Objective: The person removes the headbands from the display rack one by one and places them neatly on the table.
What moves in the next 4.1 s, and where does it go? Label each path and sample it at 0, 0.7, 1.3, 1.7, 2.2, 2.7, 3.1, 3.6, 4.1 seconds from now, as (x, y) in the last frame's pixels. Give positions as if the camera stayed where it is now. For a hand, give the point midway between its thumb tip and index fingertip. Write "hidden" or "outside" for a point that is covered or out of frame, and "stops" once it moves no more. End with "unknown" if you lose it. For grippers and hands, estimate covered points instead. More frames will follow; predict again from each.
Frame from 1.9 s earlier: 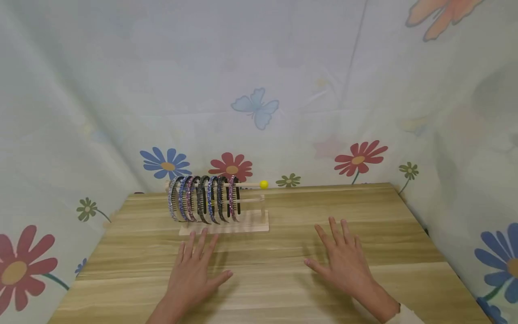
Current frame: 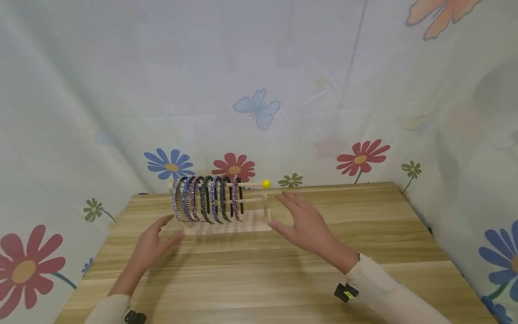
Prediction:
pink rhinestone headband: (236, 197) (236, 197) (236, 197) (236, 197) (236, 197) (239, 197) (243, 191) (246, 182) (250, 177)
left hand: (175, 221) (183, 217) (188, 222) (187, 226) stops
right hand: (267, 208) (242, 204) (233, 208) (231, 208) (230, 208) (233, 208) (238, 202) (241, 197) (245, 192)

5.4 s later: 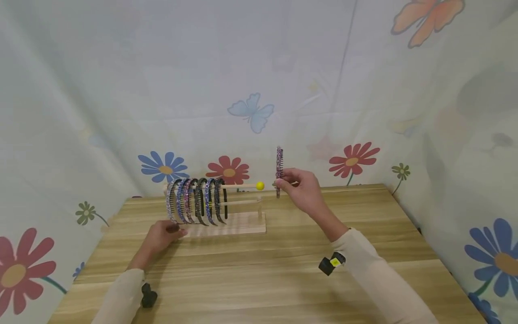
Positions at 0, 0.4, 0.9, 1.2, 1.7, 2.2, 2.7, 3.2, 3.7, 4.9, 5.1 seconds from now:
pink rhinestone headband: (279, 171) (299, 177) (329, 187) (348, 191) (371, 193) (378, 203) (384, 209) (383, 213) stops
right hand: (271, 178) (289, 180) (311, 187) (327, 189) (348, 191) (355, 198) (361, 206) (357, 207) (356, 205) (323, 181) (307, 181)

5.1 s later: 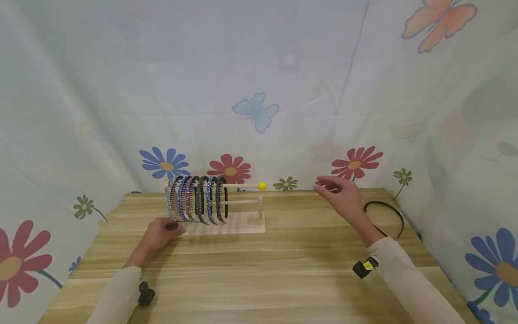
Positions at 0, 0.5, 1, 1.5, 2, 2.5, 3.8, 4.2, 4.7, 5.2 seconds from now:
black toothed headband: (220, 199) (220, 199) (220, 199) (220, 199) (220, 197) (222, 196) (239, 176) (252, 172) (278, 171) (303, 178)
right hand: (309, 183) (267, 190) (231, 208) (217, 208) (214, 207) (218, 205) (238, 189) (251, 184) (272, 181) (291, 186)

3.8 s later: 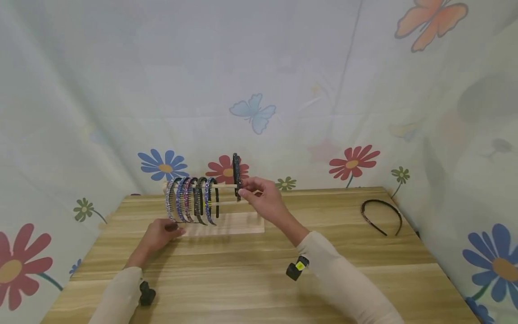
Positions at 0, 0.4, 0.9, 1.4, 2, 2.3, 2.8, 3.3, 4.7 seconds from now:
black toothed headband: (237, 176) (250, 172) (276, 171) (301, 178) (323, 188) (331, 195) (338, 203) (340, 208) (339, 214)
right hand: (236, 189) (249, 184) (270, 181) (289, 186) (305, 189) (311, 194) (316, 200) stops

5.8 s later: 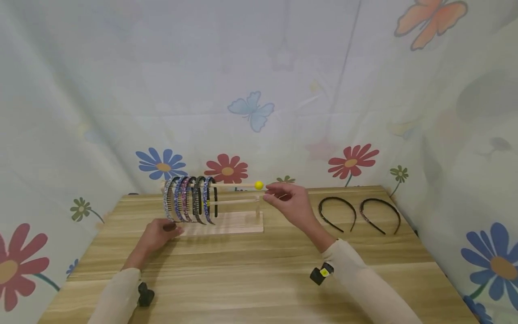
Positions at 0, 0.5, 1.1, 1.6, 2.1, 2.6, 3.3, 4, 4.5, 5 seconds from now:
blue rhinestone headband: (209, 199) (209, 199) (209, 199) (208, 197) (212, 192) (223, 183) (238, 173) (270, 173) (284, 187) (292, 198)
right hand: (260, 192) (224, 199) (205, 205) (201, 207) (209, 203) (218, 198) (233, 186) (260, 180) (267, 188) (271, 196)

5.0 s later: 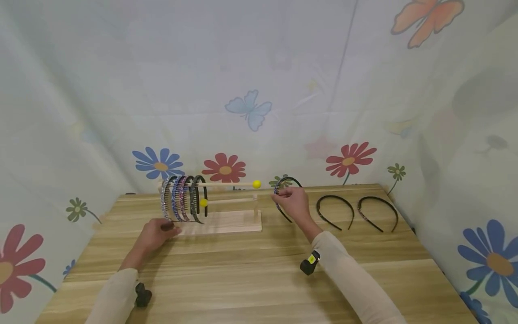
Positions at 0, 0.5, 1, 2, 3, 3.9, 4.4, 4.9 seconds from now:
blue rhinestone headband: (290, 197) (293, 205) (296, 209) (293, 212) stops
right hand: (269, 195) (273, 200) (273, 205) (271, 205) (244, 199) (196, 205) (190, 205) (198, 202)

